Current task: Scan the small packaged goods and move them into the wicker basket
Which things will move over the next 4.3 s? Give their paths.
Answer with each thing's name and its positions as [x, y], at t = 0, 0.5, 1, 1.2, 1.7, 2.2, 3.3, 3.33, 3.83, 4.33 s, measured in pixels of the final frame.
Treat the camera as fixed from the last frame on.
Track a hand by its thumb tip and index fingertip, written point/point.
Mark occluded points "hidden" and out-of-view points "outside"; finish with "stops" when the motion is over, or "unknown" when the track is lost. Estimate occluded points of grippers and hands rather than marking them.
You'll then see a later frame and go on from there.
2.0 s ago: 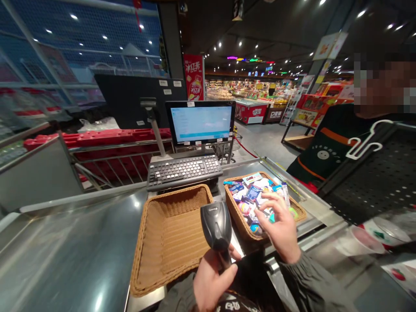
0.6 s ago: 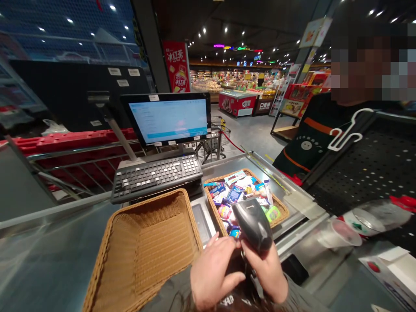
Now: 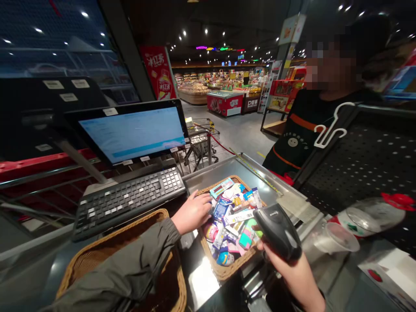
black barcode scanner: [278, 232] [262, 214] [251, 213] [253, 214] [260, 216] [259, 213] [193, 252] [191, 255] [171, 274] [166, 277]
teal and pink flat packet: [222, 187] [222, 187] [222, 187] [222, 187] [222, 184] [222, 185] [159, 219] [157, 221] [127, 242] [116, 284]
left hand: [210, 217]/[211, 213] [219, 193]/[214, 189] [219, 193]/[213, 189] [218, 192]/[214, 188] [213, 193]/[212, 190] [215, 188]/[214, 190] [141, 226]/[141, 237] [138, 228]/[139, 239] [110, 247]/[113, 258] [108, 276]/[108, 285]
right hand: [264, 242]/[263, 236] [256, 224]/[256, 214] [248, 223]/[253, 198] [249, 224]/[255, 199] [254, 225]/[259, 203] [254, 224]/[260, 201] [201, 267]/[189, 245] [199, 269]/[187, 247] [178, 292]/[165, 266] [170, 298]/[159, 274]

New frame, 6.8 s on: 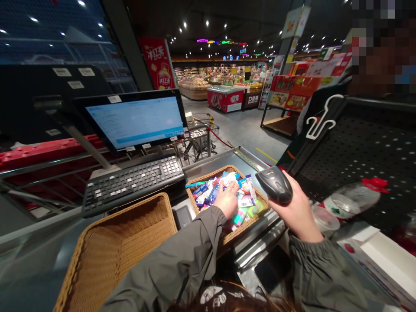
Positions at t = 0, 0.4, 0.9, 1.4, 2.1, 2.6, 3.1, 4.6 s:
black barcode scanner: [275, 185] [261, 186] [201, 203] [174, 221] [167, 224] [178, 215] [212, 197] [247, 181]
long white packet with blue end: [242, 201] [211, 185] [174, 179] [156, 187] [148, 202] [163, 250] hidden hidden
left hand: [236, 202]/[239, 201] [203, 191]/[202, 191] [157, 194]/[158, 194] [130, 206]/[131, 204] [119, 222]/[117, 222] [144, 260]/[148, 253] unknown
right hand: [269, 196]/[276, 174] [254, 197]/[261, 174] [206, 216]/[198, 195] [183, 231]/[168, 211] [174, 235]/[163, 215] [183, 229]/[172, 208] [214, 211]/[210, 189] [244, 192]/[246, 174]

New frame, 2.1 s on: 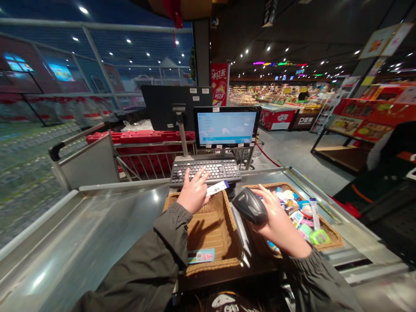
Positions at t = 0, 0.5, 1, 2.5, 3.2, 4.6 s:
black barcode scanner: [250, 207] [261, 203] [292, 199] [326, 198] [291, 202] [241, 205]
long white packet with blue end: [216, 188] [207, 235] hidden hidden hidden [205, 240]
blue and red gum box: hidden hidden hidden [272, 192] [256, 174] [210, 187]
left hand: [208, 194]/[206, 194] [202, 234]/[204, 231] unknown
right hand: [256, 218]/[247, 199] [265, 217]/[257, 196] [293, 212]/[290, 192] [320, 208]/[325, 191] [293, 213]/[287, 192] [247, 219]/[238, 198]

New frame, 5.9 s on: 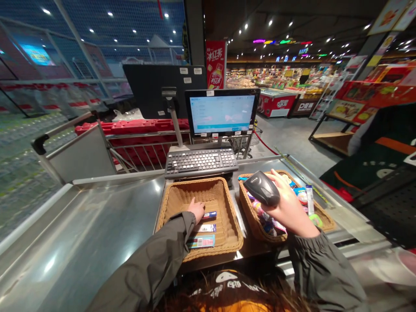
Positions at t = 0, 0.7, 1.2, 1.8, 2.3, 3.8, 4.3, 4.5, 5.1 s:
black barcode scanner: [262, 189] [320, 182] [315, 182] [315, 183] [294, 185] [228, 201] [236, 198] [242, 195] [280, 186]
blue and red gum box: hidden [252, 185] [252, 185] [259, 181] [251, 169] [201, 182] [206, 202] [207, 209] [201, 213]
left hand: [200, 220]/[204, 218] [250, 192]/[248, 187] [247, 190]/[247, 187] [255, 184]/[253, 185] [245, 174]/[244, 174] [191, 187]/[192, 186] [201, 201]/[201, 202] [202, 208]/[202, 207] [201, 209]/[203, 209]
right hand: [264, 201]/[260, 181] [315, 194]/[320, 173] [314, 195]/[314, 173] [311, 195]/[315, 173] [297, 197]/[293, 174] [234, 214]/[224, 195] [241, 211]/[233, 192] [247, 209]/[238, 190] [281, 199]/[277, 179]

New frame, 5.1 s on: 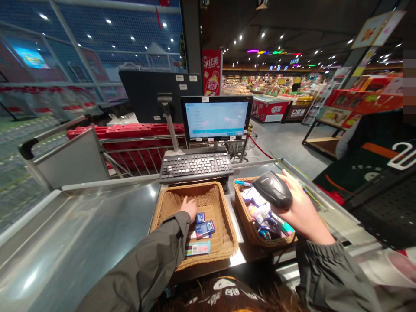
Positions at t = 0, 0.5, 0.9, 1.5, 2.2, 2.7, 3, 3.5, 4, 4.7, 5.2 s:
black barcode scanner: [273, 190] [297, 191] [299, 188] [296, 187] [249, 196] [231, 201] [227, 202] [224, 206] [226, 206] [215, 210] [223, 209]
blue and green candy stick: [242, 183] [242, 183] [247, 184] [250, 175] [222, 172] [203, 175] [198, 175] [195, 177] [192, 178] [179, 205] [179, 241]
left hand: [196, 214]/[198, 214] [241, 187]/[245, 176] [245, 182]/[245, 182] [244, 174]/[244, 175] [210, 177]/[210, 176] [192, 181]/[191, 181] [186, 181]/[187, 181] [183, 182]/[183, 182] [180, 186]/[180, 185] [174, 210]/[176, 211] [181, 227]/[180, 226]
right hand: [274, 202]/[270, 182] [297, 202]/[296, 181] [298, 199]/[297, 178] [296, 198]/[294, 178] [254, 207]/[245, 189] [237, 215]/[227, 197] [233, 216]/[223, 200] [230, 220]/[219, 202] [233, 221]/[220, 202] [223, 223]/[211, 204] [229, 224]/[218, 201]

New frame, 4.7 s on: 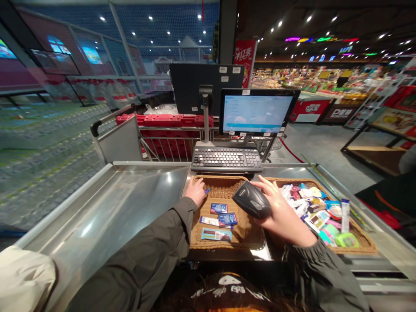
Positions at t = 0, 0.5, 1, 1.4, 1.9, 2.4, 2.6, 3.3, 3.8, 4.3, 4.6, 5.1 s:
black barcode scanner: [252, 200] [260, 201] [320, 203] [394, 221] [403, 219] [378, 213] [345, 206] [269, 191] [261, 193] [266, 192] [272, 193] [289, 195]
blue and green candy stick: [207, 192] [203, 223] [205, 219] [207, 216] [209, 212] [209, 212] [209, 212] [209, 212] [209, 212] [209, 212] [209, 212] hidden
yellow lollipop: hidden hidden hidden [314, 183] [315, 182] [318, 168] [300, 164] [243, 165] [238, 166] [237, 169] [237, 181] [237, 219]
left hand: [203, 195]/[205, 197] [207, 212]/[206, 211] [259, 199]/[256, 193] [310, 197]/[306, 194] [310, 190]/[308, 195] [295, 168]/[291, 174] [278, 164]/[273, 170] [226, 168]/[225, 174] [221, 170]/[220, 175] [221, 173]/[220, 178] [223, 182]/[222, 187] [226, 211]/[227, 213]
right hand: [259, 215]/[247, 194] [265, 216]/[255, 192] [317, 218]/[318, 191] [384, 233]/[397, 206] [395, 232]/[403, 208] [372, 226]/[377, 200] [343, 219]/[342, 193] [273, 205]/[265, 187] [266, 206]/[258, 189] [269, 206]/[263, 187] [275, 207]/[270, 186] [288, 207]/[286, 187]

